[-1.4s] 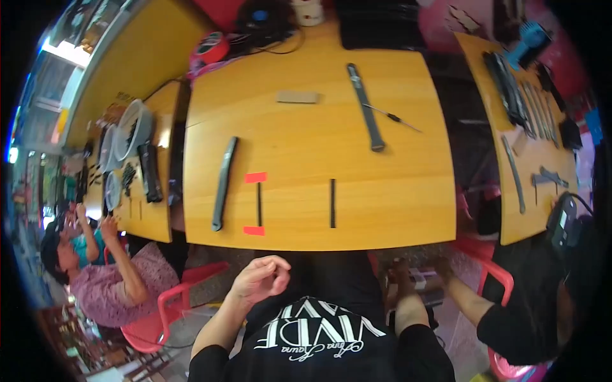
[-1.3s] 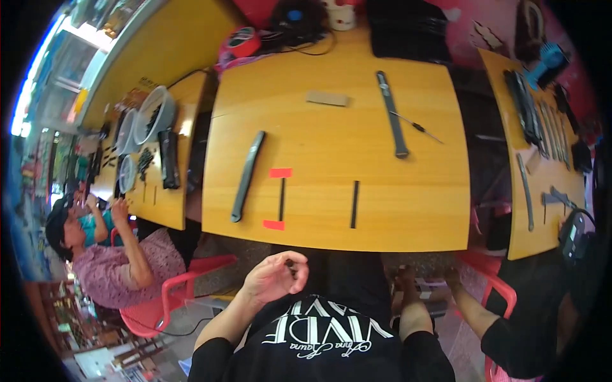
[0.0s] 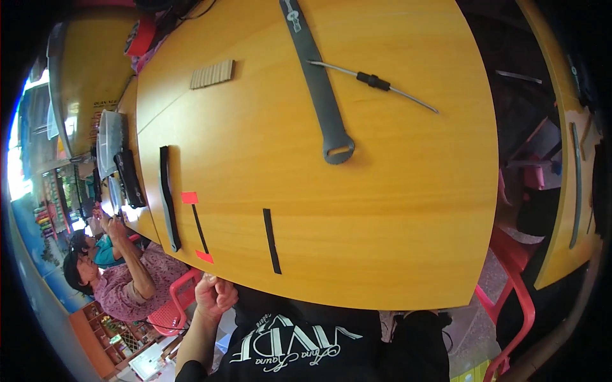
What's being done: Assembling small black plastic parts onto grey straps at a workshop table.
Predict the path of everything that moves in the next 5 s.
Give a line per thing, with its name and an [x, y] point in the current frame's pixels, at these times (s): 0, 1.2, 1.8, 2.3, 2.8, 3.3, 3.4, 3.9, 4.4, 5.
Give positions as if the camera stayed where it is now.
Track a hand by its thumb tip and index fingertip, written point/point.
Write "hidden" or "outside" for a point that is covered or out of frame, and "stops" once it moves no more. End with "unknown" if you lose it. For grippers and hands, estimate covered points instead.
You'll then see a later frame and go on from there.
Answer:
stack of grey straps: [167, 201] [167, 201] [167, 201] [167, 201] [167, 201] [167, 201] [170, 176] [175, 211] [226, 289] [247, 275]
thin metal pry tool with black grip: [373, 82] [373, 82] [373, 82] [373, 82] [373, 82] [428, 72] [442, 86] [419, 169] [333, 200] [335, 203]
handful of small black plastic parts: hidden [234, 298] [186, 281] hidden hidden hidden hidden hidden hidden hidden
left hand: [211, 277]/[219, 291] [212, 278]/[252, 284] [173, 267]/[179, 264] [145, 195]/[144, 194] [110, 192]/[110, 191] [150, 193]/[145, 184] [167, 183]/[159, 171] [165, 195]/[161, 187] [225, 296]/[227, 265] [243, 270]/[258, 254]
right hand: [390, 234]/[392, 228] [402, 283]/[404, 275] [203, 309]/[191, 303] [235, 280]/[216, 271] [327, 213]/[309, 198] [400, 84]/[401, 74] [410, 99]/[414, 94] [329, 244]/[315, 242] [247, 279]/[237, 270] [264, 276]/[253, 264]

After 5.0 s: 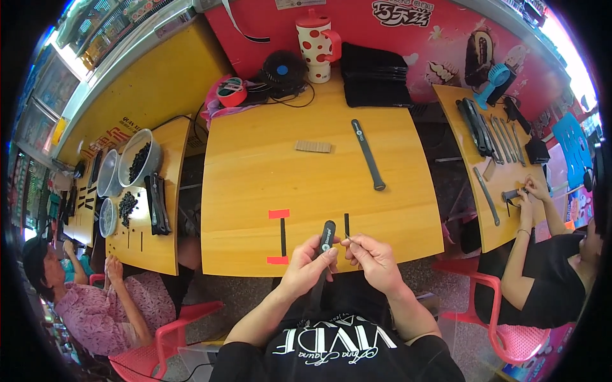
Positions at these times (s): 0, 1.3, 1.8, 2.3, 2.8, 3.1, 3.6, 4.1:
stack of grey straps: [322, 265] [325, 260] [335, 269] [334, 280] [326, 283] [329, 278] [331, 286] [333, 282]
thin metal pry tool with black grip: [348, 242] [345, 249] hidden hidden hidden hidden hidden [351, 267]
left hand: [335, 249]/[340, 241] [332, 254]/[337, 256] [342, 272]/[342, 276] [339, 268]/[350, 267] [334, 262]/[349, 256] [336, 264]/[347, 266] stops
right hand: [353, 245]/[342, 242] [350, 258]/[342, 249] [347, 265]/[338, 240] [346, 260]/[346, 236] [342, 269]/[340, 246] [342, 268]/[336, 252] [343, 270]/[336, 264] [348, 267]/[361, 264]

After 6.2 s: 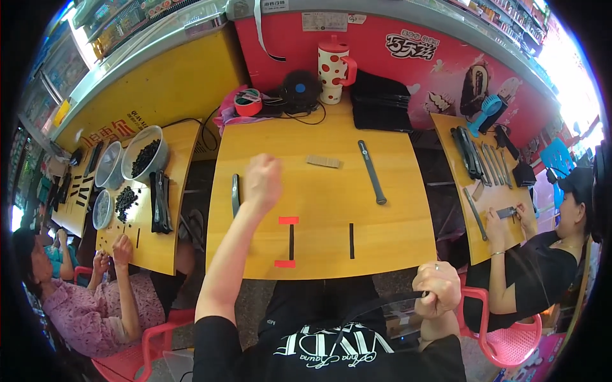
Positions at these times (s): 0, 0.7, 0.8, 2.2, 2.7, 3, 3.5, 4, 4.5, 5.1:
stack of grey straps: [235, 202] [235, 202] [235, 202] [235, 202] [235, 202] [235, 202] [235, 202] [235, 219] [303, 282] [322, 297]
grey strap with white logo: [372, 172] [372, 172] [372, 172] [372, 172] [372, 172] [369, 170] [330, 159] stops
grey strap with white logo: [375, 305] [432, 285] [433, 284] [314, 162] stops
thin metal pry tool with black grip: hidden hidden hidden hidden [341, 133] hidden hidden hidden [329, 278] [338, 273]
small brown cardboard piece: [323, 161] [424, 202] [422, 208] hidden [413, 216] stops
left hand: [275, 172]/[277, 164] [413, 216]/[410, 212] [415, 218]/[411, 214] [316, 186]/[308, 176] [312, 194]/[313, 168] [313, 200]/[313, 168] [311, 193]/[312, 161] [239, 197]/[228, 198] [316, 278]/[312, 262] [324, 274]/[334, 260]
right hand: [413, 301]/[419, 285] [470, 270]/[462, 264] [469, 271]/[462, 265] [312, 140]/[319, 137] [339, 138]/[338, 132] [372, 184]/[370, 169] [332, 169]/[334, 156] [342, 163]/[337, 152] [333, 283]/[332, 282] [343, 278]/[345, 277]

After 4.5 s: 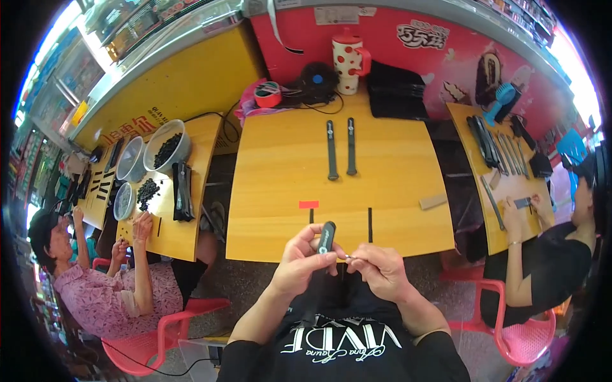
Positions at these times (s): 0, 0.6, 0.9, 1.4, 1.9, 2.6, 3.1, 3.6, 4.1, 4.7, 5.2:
stack of grey straps: [322, 258] [340, 275] [341, 274] [340, 273] [341, 271] [343, 266] [341, 266] [342, 267] [349, 268] [352, 270] [338, 274]
thin metal pry tool with black grip: [348, 258] [357, 254] [357, 254] [359, 253] [359, 256] [361, 253] [356, 256] [358, 256] hidden hidden hidden
left hand: [335, 258]/[333, 242] [344, 255]/[354, 242] [345, 256]/[356, 243] [346, 255]/[356, 244] [347, 257]/[353, 246] [348, 260]/[355, 249] [344, 256]/[354, 247] [346, 257]/[354, 250] [355, 269]/[355, 273] [345, 262]/[342, 261] [348, 253]/[360, 255]
right hand: [352, 264]/[351, 262] [362, 259]/[364, 259] [363, 257]/[364, 257] [363, 258]/[366, 258] [364, 260]/[365, 260] [367, 257]/[368, 256] [364, 260]/[365, 260] [366, 261]/[366, 260] [360, 264]/[364, 266] [353, 259]/[363, 266] [361, 258]/[369, 263]

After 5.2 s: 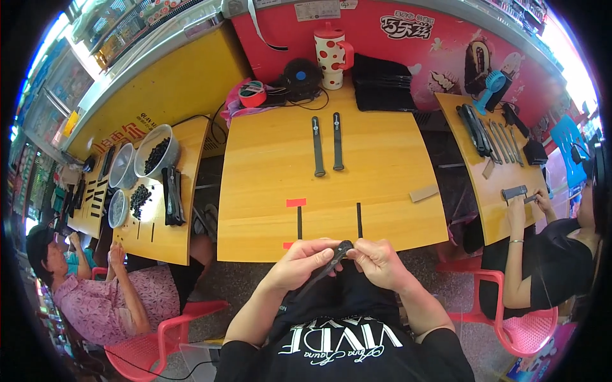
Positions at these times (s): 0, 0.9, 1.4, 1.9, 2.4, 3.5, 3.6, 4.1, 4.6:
stack of grey straps: [323, 271] [340, 259] [327, 274] [330, 278] [329, 278] [334, 280] [334, 281] [335, 274] [302, 253]
thin metal pry tool with black grip: hidden [346, 261] [353, 245] [351, 248] [347, 249] [339, 267] [339, 271] [344, 257] [326, 306]
left hand: [334, 249]/[347, 250] [338, 262]/[339, 252] [332, 258]/[341, 252] [329, 251]/[344, 252] [324, 246]/[342, 247] [328, 248]/[341, 249] [326, 248]/[339, 249] [334, 249]/[348, 255] [279, 199]/[292, 201]
right hand: [348, 253]/[358, 258] [351, 265]/[363, 266] [347, 255]/[348, 241] [352, 248]/[351, 236] [356, 256]/[352, 249] [347, 264]/[352, 261] [347, 267]/[351, 265] [343, 257]/[361, 258] [326, 304]/[342, 298]

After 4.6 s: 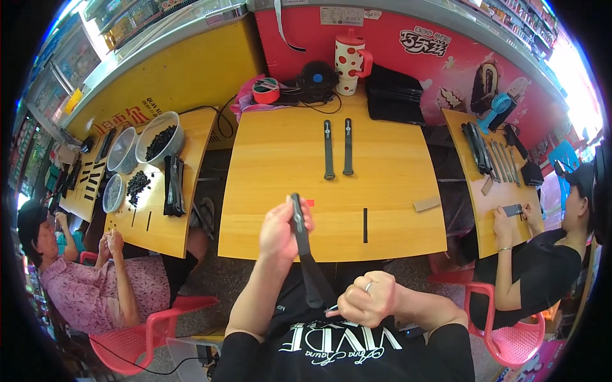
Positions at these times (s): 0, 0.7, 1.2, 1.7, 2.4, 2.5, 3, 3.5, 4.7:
stack of grey straps: [305, 253] [258, 215] [252, 205] [252, 205] [252, 205] [251, 210] [313, 251] [330, 258] [335, 250]
grey strap with white logo: hidden [303, 261] [295, 171] [305, 144] stops
thin metal pry tool with black grip: [333, 308] [356, 217] [367, 155] [381, 191] [372, 190] [368, 186] [347, 215] [350, 230] [353, 238]
left hand: [289, 197]/[301, 201] [244, 165]/[237, 161] [310, 160]/[309, 164] [306, 140]/[304, 128] [250, 176]/[236, 187] [251, 184]/[237, 186] [322, 227]/[330, 212] [341, 240]/[346, 232] [343, 243]/[350, 241]
right hand: [333, 305]/[350, 300] [334, 245]/[355, 244] [358, 162]/[362, 170] [375, 190]/[380, 193] [372, 191]/[377, 193] [370, 190]/[375, 191] [356, 222]/[351, 214] [358, 239]/[355, 231] [363, 251]/[361, 229]

